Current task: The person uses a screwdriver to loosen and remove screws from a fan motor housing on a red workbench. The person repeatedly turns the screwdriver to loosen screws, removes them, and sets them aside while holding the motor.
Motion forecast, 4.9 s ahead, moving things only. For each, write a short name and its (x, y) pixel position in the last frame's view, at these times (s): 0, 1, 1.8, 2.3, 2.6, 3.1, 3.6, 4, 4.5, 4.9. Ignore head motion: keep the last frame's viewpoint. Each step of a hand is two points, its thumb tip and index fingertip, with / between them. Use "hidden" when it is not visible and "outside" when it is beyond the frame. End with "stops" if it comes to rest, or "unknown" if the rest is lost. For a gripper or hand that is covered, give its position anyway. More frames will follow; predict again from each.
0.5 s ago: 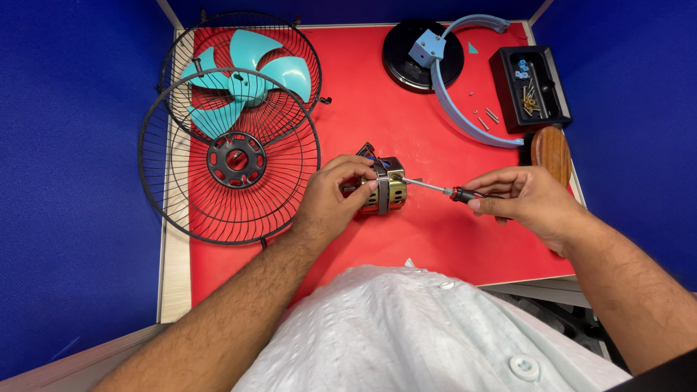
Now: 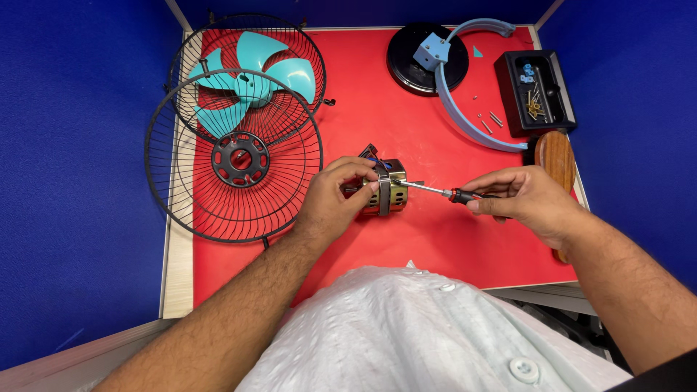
screwdriver with black and red handle: (454, 195) (455, 175) (455, 173) (457, 176) stops
left hand: (375, 187)/(373, 180) (372, 187)/(371, 180) (371, 187)/(371, 176) (375, 187)/(374, 179) (374, 186)/(370, 174) (374, 187)/(372, 162) (374, 189)/(373, 163) (373, 191)/(372, 164) (373, 193)/(373, 168) (373, 193)/(374, 174)
right hand: (474, 210)/(465, 194) (481, 169)/(477, 170) (477, 175)/(471, 170) (486, 170)/(485, 181) (485, 183)/(480, 169) (484, 181)/(481, 168) (489, 166)/(486, 177) (490, 170)/(478, 182) (488, 177)/(481, 168) (490, 174)/(483, 174)

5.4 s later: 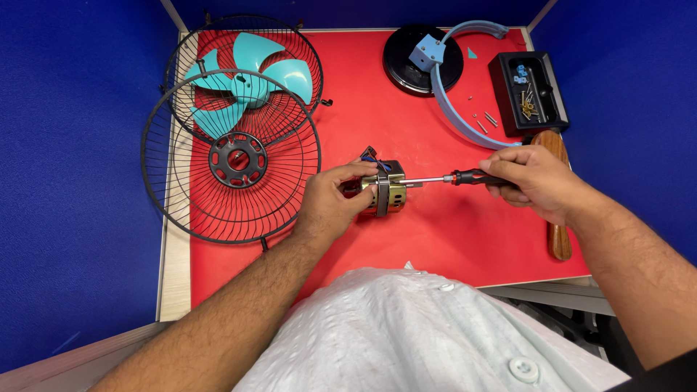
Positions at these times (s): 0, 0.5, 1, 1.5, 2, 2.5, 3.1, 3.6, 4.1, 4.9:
screwdriver with black and red handle: (456, 177) (453, 180) (454, 176) (452, 177) (456, 179) (460, 178) (464, 179) (464, 184) (469, 182) (471, 180)
right hand: (485, 163)/(487, 179) (488, 178)/(480, 181) (487, 176)/(484, 164) (483, 177)/(478, 170) (492, 161)/(490, 173) (492, 166)/(490, 179) (495, 166)/(496, 178) (495, 167)/(495, 192) (506, 158)/(492, 176) (512, 167)/(509, 173)

